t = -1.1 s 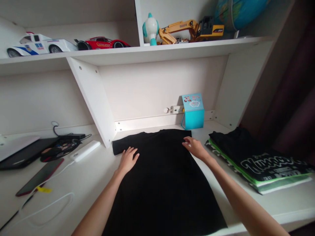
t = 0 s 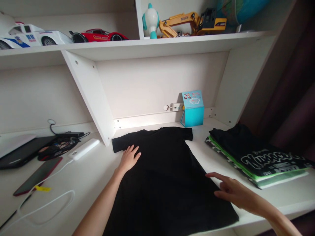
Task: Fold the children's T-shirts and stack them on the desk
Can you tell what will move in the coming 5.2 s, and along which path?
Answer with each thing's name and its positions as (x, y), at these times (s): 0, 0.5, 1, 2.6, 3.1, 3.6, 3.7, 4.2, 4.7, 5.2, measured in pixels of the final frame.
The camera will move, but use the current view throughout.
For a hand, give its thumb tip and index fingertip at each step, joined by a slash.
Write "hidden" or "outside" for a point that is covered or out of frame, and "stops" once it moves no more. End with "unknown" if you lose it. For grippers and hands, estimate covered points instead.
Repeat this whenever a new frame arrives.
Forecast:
black T-shirt with colorful round prints: (160, 178) (160, 178) (156, 169) (163, 174) (172, 174) (173, 172) (172, 171) (171, 172) (168, 175) (167, 173)
left hand: (140, 153)/(138, 147) (140, 155)/(137, 147) (146, 140)/(147, 137) (119, 142)/(119, 137) (147, 128)/(145, 122) (151, 136)/(150, 131) (153, 141)/(151, 135) (153, 146)/(150, 140) (148, 142)/(145, 135) (147, 143)/(143, 138)
right hand: (214, 188)/(207, 176) (174, 146)/(179, 138) (158, 136)/(158, 137) unknown

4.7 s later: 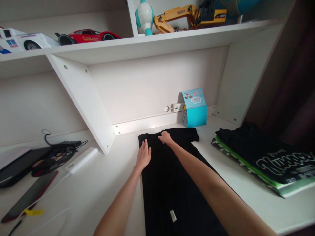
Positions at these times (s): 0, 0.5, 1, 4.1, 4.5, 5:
right hand: (159, 138)/(161, 136) (154, 135)/(157, 133) (147, 139)/(145, 135) unknown

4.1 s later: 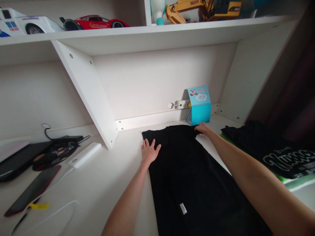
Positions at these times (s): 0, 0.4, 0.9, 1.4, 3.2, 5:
black T-shirt with colorful round prints: hidden (183, 179) (179, 181) (182, 181) (178, 180) (181, 187)

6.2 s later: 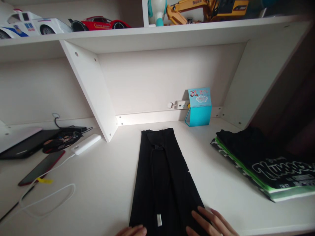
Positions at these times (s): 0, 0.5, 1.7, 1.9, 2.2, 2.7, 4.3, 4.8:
black T-shirt with colorful round prints: (162, 176) (163, 175) (161, 150) (162, 152) (162, 121) (166, 164) (193, 178) (192, 171)

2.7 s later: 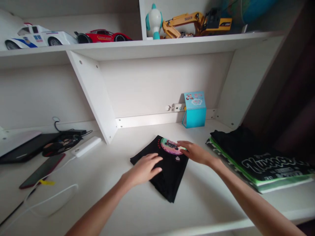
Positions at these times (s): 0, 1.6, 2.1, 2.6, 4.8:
black T-shirt with colorful round prints: (165, 164) (190, 176) (188, 169) (188, 169) (214, 138)
bright green T-shirt: (239, 166) (239, 166) (239, 166) (240, 166) (213, 160)
gray and green striped T-shirt: (276, 186) (276, 186) (276, 186) (286, 188) (215, 170)
left hand: (159, 169)/(162, 160) (179, 175)/(173, 159) (241, 170)/(234, 169) (248, 168)/(244, 172) (134, 191)/(136, 180)
right hand: (181, 153)/(175, 149) (258, 173)/(249, 157) unknown

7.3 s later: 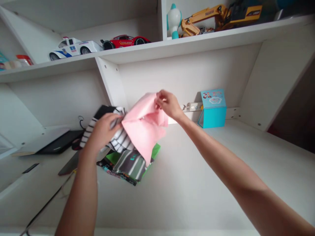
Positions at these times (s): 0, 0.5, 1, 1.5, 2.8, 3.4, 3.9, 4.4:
bright green T-shirt: (148, 157) (115, 158) (121, 119) (139, 139) hidden (227, 164) (254, 180) (269, 172)
black T-shirt with white lettering: (104, 160) (103, 158) (102, 146) (102, 131) (114, 147) (118, 147) stops
gray and green striped T-shirt: (130, 164) (130, 164) (114, 95) hidden (141, 151) stops
pink T-shirt: (146, 125) (145, 143) (136, 98) hidden (160, 128) stops
black and white striped T-shirt: (108, 134) (153, 138) stops
left hand: (122, 122)/(123, 118) (117, 167)/(118, 166) unknown
right hand: (156, 99)/(155, 102) (153, 152)/(155, 150) (136, 108)/(141, 109) (144, 130)/(140, 123) unknown

